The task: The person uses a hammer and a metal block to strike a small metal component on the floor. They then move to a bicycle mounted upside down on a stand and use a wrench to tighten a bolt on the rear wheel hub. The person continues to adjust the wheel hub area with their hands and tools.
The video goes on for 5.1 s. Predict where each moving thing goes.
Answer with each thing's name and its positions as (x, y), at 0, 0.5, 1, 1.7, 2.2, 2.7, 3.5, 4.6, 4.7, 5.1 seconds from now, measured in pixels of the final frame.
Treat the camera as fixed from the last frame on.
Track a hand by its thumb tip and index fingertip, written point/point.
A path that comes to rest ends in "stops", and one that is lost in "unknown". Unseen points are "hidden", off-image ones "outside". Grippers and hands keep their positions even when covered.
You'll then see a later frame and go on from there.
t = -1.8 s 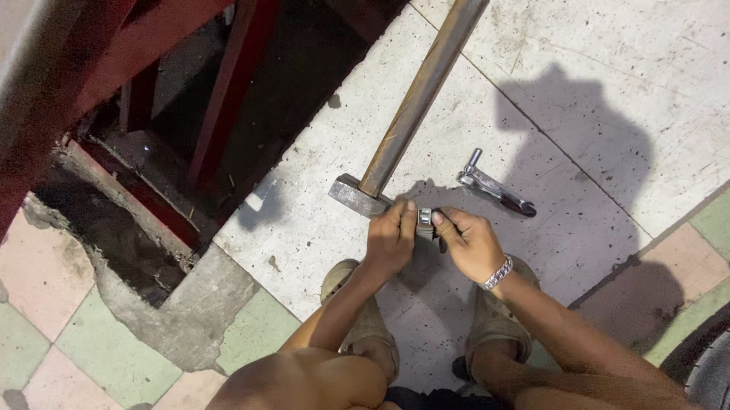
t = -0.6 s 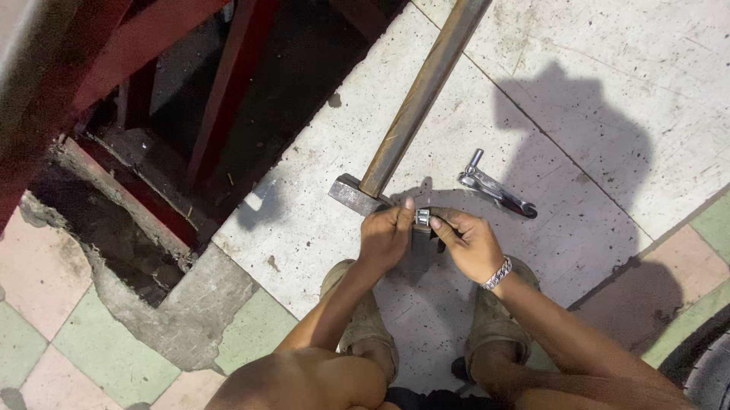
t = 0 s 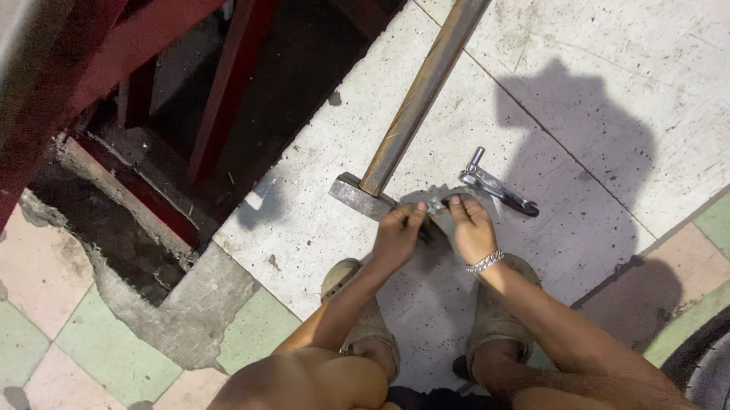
long-handled metal hammer: (412, 109) (412, 109) (412, 109) (412, 109) (412, 109) (443, 103) (378, 263) (364, 269) (360, 261) (368, 267)
gray metal foot peg block: (438, 216) (440, 222) (437, 232) (447, 232) (451, 226) (455, 219) stops
small square metal washer: hidden hidden hidden hidden hidden (340, 208) (356, 191) stops
small metal bolt: hidden (412, 205) (413, 189) (414, 166) stops
left hand: (423, 207)/(429, 218) (418, 221)/(406, 216) (426, 179)/(418, 168) (429, 223)/(419, 211) (354, 225)/(347, 218) (327, 236)/(316, 224) (351, 202)/(345, 193) stops
right hand: (454, 197)/(444, 200) (453, 202)/(457, 195) (462, 163)/(460, 145) (463, 256)/(457, 219) (450, 215)/(451, 178) (418, 165)/(413, 147) (391, 217)/(409, 201) (393, 226)/(408, 207) stops

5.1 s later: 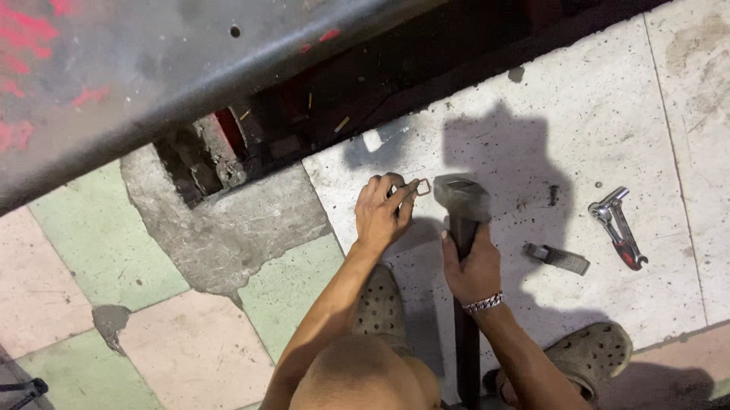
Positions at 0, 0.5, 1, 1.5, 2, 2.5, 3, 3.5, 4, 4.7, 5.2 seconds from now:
long-handled metal hammer: (465, 273) (471, 273) (469, 273) (462, 277) (460, 285) (481, 288) (453, 273) (453, 276) (445, 273) stops
gray metal foot peg block: (557, 259) (557, 259) (557, 259) (557, 259) (557, 259) (557, 259) (557, 259) (557, 259) (557, 259) (485, 253) (481, 253)
small square metal washer: (422, 187) (424, 185) (423, 189) (423, 189) (424, 189) (424, 190) (421, 192) (418, 195) (415, 195) (467, 234) (467, 242)
left hand: (412, 194)/(414, 185) (414, 193)/(417, 183) (405, 191)/(404, 169) (396, 188)/(392, 170) (404, 194)/(407, 182) (419, 195)/(415, 190) (398, 209)/(396, 195) (419, 213)/(404, 189) (410, 208)/(405, 199) (453, 242)/(459, 221) (451, 237)/(457, 229)
right hand: (447, 235)/(466, 220) (452, 229)/(475, 214) (444, 231)/(469, 218) (438, 239)/(457, 225) (438, 245)/(454, 227) (462, 241)/(483, 233) (430, 238)/(455, 215) (436, 227)/(456, 217) (483, 240)/(503, 222) (495, 264)/(482, 234) (480, 270)/(471, 231)

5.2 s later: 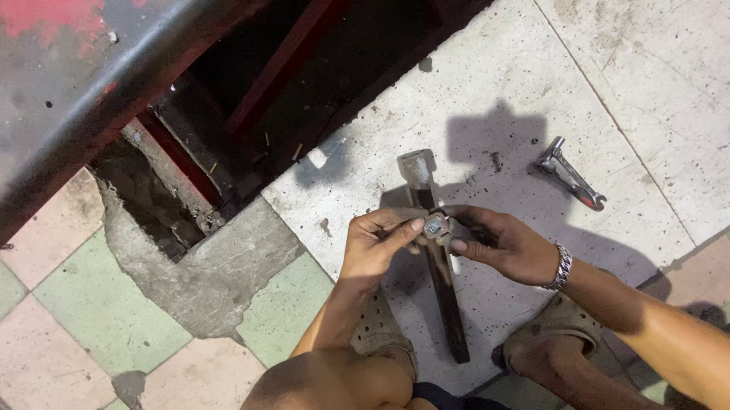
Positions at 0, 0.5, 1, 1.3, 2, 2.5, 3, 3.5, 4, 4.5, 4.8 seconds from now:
gray metal foot peg block: (447, 232) (459, 227) (552, 225) (564, 206) outside outside outside outside outside outside outside
small square metal washer: (435, 225) (450, 222) hidden hidden hidden hidden hidden hidden hidden hidden hidden
left hand: (419, 226)/(423, 217) (447, 247)/(439, 230) (508, 146)/(510, 147) (511, 148)/(513, 148) (487, 188)/(487, 193) (558, 261)/(546, 251) outside outside/(461, 384) (581, 238)/(557, 222) (577, 191)/(556, 176) (565, 208)/(547, 199)
right hand: (456, 248)/(440, 214) (462, 232)/(453, 209) (568, 201)/(543, 199) (585, 180)/(552, 182) (684, 101)/(618, 114) outside/(688, 212) (696, 391)/(596, 352) outside/(532, 8) outside outside outside

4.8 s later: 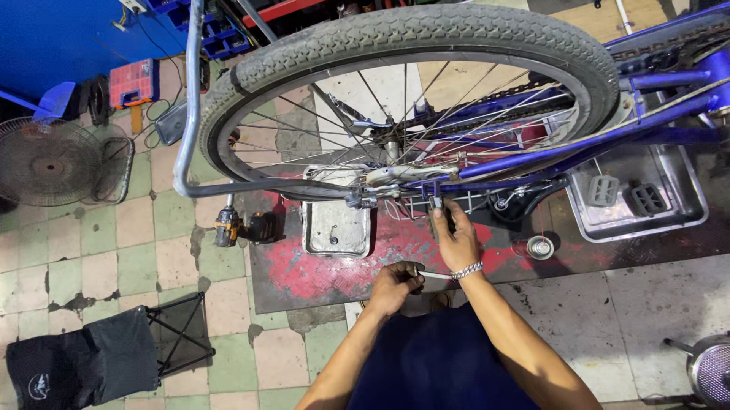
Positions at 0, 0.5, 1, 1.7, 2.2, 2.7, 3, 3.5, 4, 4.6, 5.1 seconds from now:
gray metal foot peg block: (439, 214) (442, 215) (437, 215) (437, 218) (433, 218) (426, 224) (426, 225) (436, 221) (445, 217) (449, 211) (443, 210)
left hand: (421, 280)/(421, 275) (423, 282)/(423, 276) (425, 280)/(426, 273) (425, 286)/(427, 277) (410, 263)/(403, 263) (407, 224)/(401, 221) (403, 225)/(395, 216) (407, 217)/(403, 209) (419, 209)/(418, 199) (419, 208)/(423, 193) (414, 207)/(417, 190)
right hand: (436, 212)/(436, 204) (439, 206)/(443, 199) (436, 207)/(437, 204) (434, 208)/(433, 208) (430, 207)/(430, 209) (418, 221)/(419, 207) (413, 223)/(416, 208) (421, 217)/(421, 210) (428, 217)/(426, 209) (433, 213)/(432, 207) (427, 211)/(428, 204)

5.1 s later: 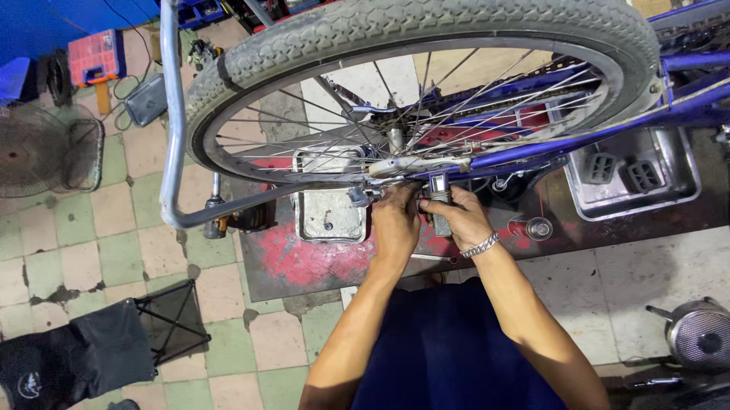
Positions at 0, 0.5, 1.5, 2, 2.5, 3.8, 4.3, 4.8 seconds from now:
gray metal foot peg block: (440, 206) (438, 197) (430, 200) (428, 201) (426, 197) (439, 187) (443, 183) (436, 187)
left hand: (411, 199)/(418, 182) (408, 179)/(408, 182) (404, 180)/(413, 182) (407, 180)/(413, 188) (403, 174)/(411, 182) (416, 202)/(415, 190) (425, 194)/(425, 186) (428, 197)/(433, 187)
right hand: (424, 204)/(427, 197) (424, 192)/(426, 182) (416, 196)/(418, 187) (415, 197)/(418, 191) (413, 192)/(416, 186) (424, 195)/(430, 178) (444, 193)/(453, 185) (444, 198)/(444, 189)

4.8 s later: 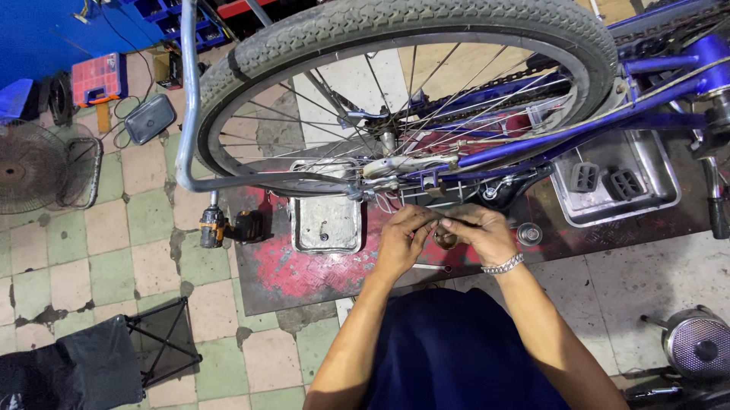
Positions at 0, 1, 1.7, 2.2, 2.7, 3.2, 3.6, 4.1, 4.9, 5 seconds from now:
gray metal foot peg block: (439, 213) (431, 185) (433, 184) (432, 185) (431, 186) (432, 188) (432, 190) (435, 186) (439, 181) (439, 181)
left hand: (433, 224)/(437, 213) (425, 184)/(420, 177) (425, 185)/(420, 177) (425, 186)/(420, 179) (423, 187)/(419, 181) (425, 189)/(420, 182) (424, 189)/(420, 183) (429, 187)/(423, 180) (432, 182)/(428, 172) (430, 179)/(425, 171)
right hand: (447, 223)/(446, 215) (446, 178)/(452, 167) (444, 172)/(449, 172) (445, 174)/(460, 174) (444, 174)/(462, 174) (445, 181)/(461, 175) (453, 178)/(466, 172) (473, 188)/(476, 177) (453, 171)/(483, 160) (451, 172)/(482, 159)

